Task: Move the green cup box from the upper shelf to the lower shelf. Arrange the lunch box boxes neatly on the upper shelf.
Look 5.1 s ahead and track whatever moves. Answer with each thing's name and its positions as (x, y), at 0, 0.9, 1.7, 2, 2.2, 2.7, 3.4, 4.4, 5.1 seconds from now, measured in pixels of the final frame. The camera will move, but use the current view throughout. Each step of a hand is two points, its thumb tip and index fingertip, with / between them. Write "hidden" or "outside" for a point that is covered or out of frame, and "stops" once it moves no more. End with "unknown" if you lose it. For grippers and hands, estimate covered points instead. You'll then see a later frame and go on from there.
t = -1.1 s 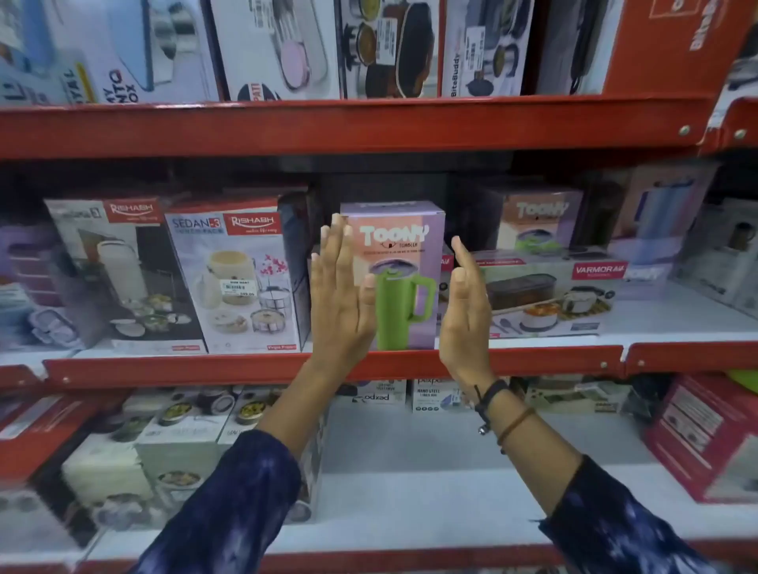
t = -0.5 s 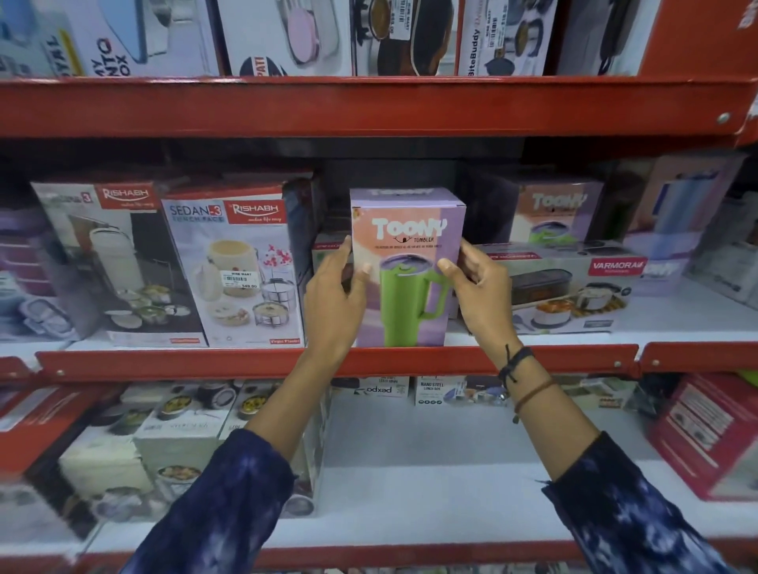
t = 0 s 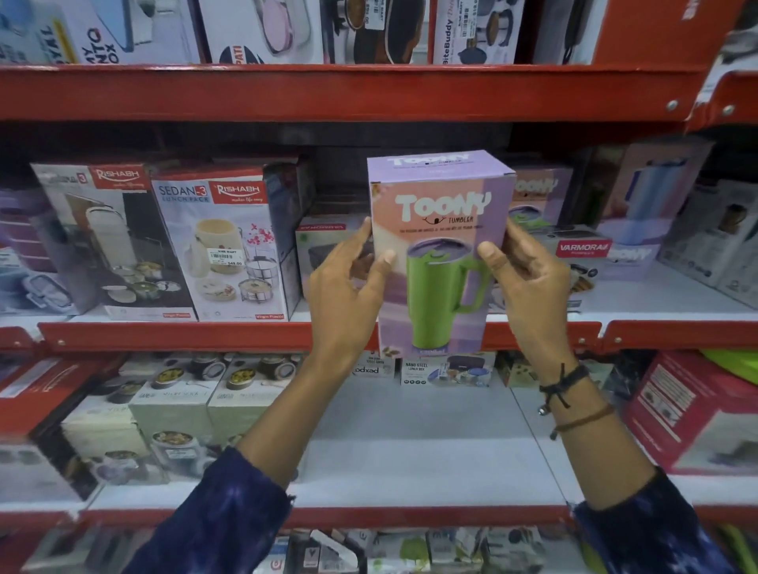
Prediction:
purple Toony green cup box: (436, 256) (472, 420) (453, 424) stops
Varmora lunch box carton: (578, 272) (578, 272) (578, 272) (578, 272) (578, 272) (570, 249) (515, 303) (372, 271) (368, 279)
left hand: (388, 250)/(365, 215) (434, 441)/(421, 400) (422, 447)/(413, 413) (446, 390)/(450, 366) (475, 306)/(462, 280) (453, 279)/(451, 264) (398, 314)/(399, 312) (346, 291)/(300, 256) (361, 316)/(336, 294)
right hand: (483, 249)/(499, 215) (517, 436)/(523, 403) (492, 435)/(494, 415) (543, 367)/(545, 352) (599, 286)/(606, 272) (604, 280)/(605, 262) (581, 312)/(583, 299) (427, 292)/(451, 265) (430, 303)/(454, 281)

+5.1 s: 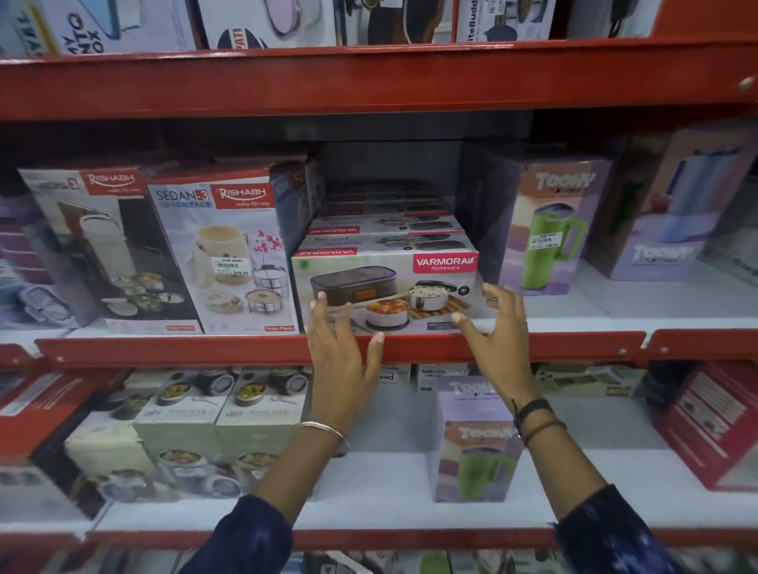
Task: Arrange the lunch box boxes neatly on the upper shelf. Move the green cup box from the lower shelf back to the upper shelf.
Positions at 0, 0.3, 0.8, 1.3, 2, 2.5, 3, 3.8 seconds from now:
purple Toony green cup box: (476, 446) (476, 446) (478, 442) (504, 439) (532, 419) (599, 271) (588, 251) (575, 250)
left hand: (380, 329)/(351, 304) (417, 400)/(410, 382) (440, 463)/(437, 432) (457, 456)/(443, 429) (492, 393)/(480, 372) (541, 276)/(530, 241) (546, 268)/(540, 238) (532, 276)/(525, 249)
right hand: (455, 313)/(481, 288) (533, 383)/(535, 371) (520, 467)/(513, 431) (563, 460)/(562, 424) (593, 401)/(603, 370) (657, 291)/(698, 234) (625, 272)/(654, 230) (602, 264)/(630, 237)

